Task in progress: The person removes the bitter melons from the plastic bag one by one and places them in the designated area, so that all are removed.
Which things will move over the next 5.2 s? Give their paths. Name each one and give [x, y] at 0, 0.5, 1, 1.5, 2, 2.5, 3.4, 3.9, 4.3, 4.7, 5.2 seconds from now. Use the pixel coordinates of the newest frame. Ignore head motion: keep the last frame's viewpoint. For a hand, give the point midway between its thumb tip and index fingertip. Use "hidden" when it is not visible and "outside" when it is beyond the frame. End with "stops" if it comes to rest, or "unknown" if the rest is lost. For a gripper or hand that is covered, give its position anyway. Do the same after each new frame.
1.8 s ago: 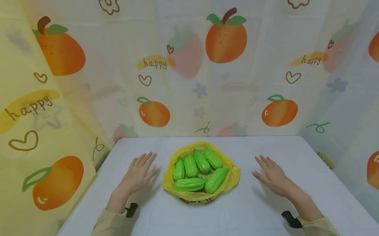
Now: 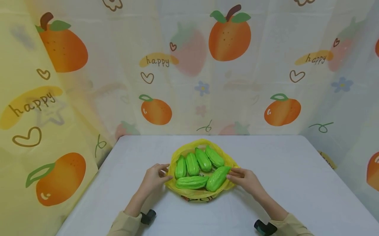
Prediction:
green bitter melon: [217, 178] [217, 178] [217, 179] [216, 178] [215, 178] [214, 178] [213, 178] [214, 176] [217, 174] [223, 168] [231, 164]
right hand: [225, 171] [225, 173] [223, 174] [220, 173] [218, 172] [216, 172] [214, 172] [215, 170] [218, 168] [223, 163] [230, 159]

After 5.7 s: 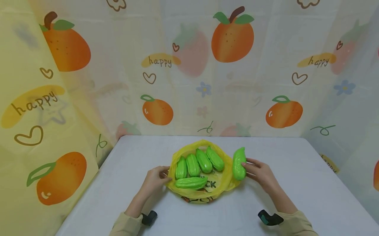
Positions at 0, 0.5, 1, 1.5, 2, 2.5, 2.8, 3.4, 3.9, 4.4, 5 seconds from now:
green bitter melon: [239, 164] [245, 164] [249, 163] [252, 163] [254, 163] stops
right hand: [239, 160] [245, 160] [248, 160] [251, 160] [254, 159] [254, 159] [255, 158] [255, 159] [255, 158] [257, 157] [260, 154]

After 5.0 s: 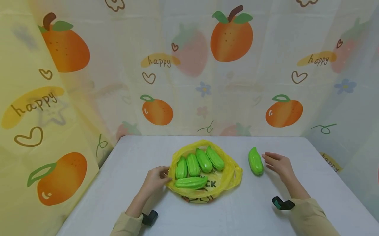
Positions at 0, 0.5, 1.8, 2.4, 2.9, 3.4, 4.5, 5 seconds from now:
right hand: [260, 154] [254, 152] [225, 165] [212, 171] [206, 177] [203, 179] [197, 179] [196, 180]

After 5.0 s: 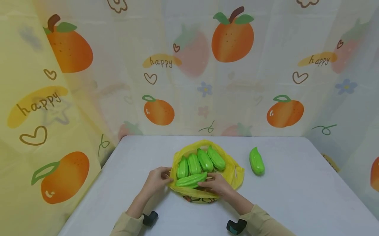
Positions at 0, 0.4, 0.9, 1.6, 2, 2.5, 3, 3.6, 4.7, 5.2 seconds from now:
green bitter melon: [192, 180] [192, 179] [192, 180] [195, 179] [198, 179] [201, 178] [206, 177] [212, 175] [218, 171] [223, 169]
right hand: [197, 179] [198, 178] [198, 178] [200, 175] [203, 174] [207, 172] [212, 171] [218, 167] [224, 163] [228, 161]

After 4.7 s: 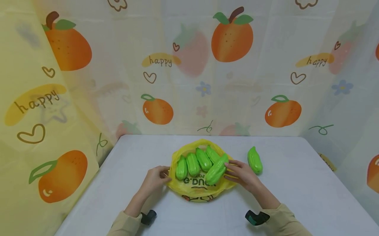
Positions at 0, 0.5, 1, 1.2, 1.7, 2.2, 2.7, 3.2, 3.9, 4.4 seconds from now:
green bitter melon: [217, 170] [222, 168] [229, 167] [232, 166] [237, 166] [241, 164] [245, 164] [250, 162] [257, 160] [264, 159]
right hand: [223, 162] [227, 160] [234, 159] [236, 158] [241, 156] [245, 156] [249, 155] [253, 154] [259, 152] [263, 150]

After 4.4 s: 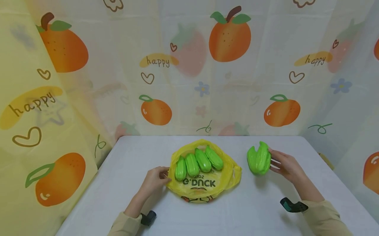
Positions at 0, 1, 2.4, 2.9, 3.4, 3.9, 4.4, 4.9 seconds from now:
green bitter melon: [263, 159] [268, 158] [270, 162] stops
right hand: [262, 150] [266, 150] [270, 154] [269, 154] stops

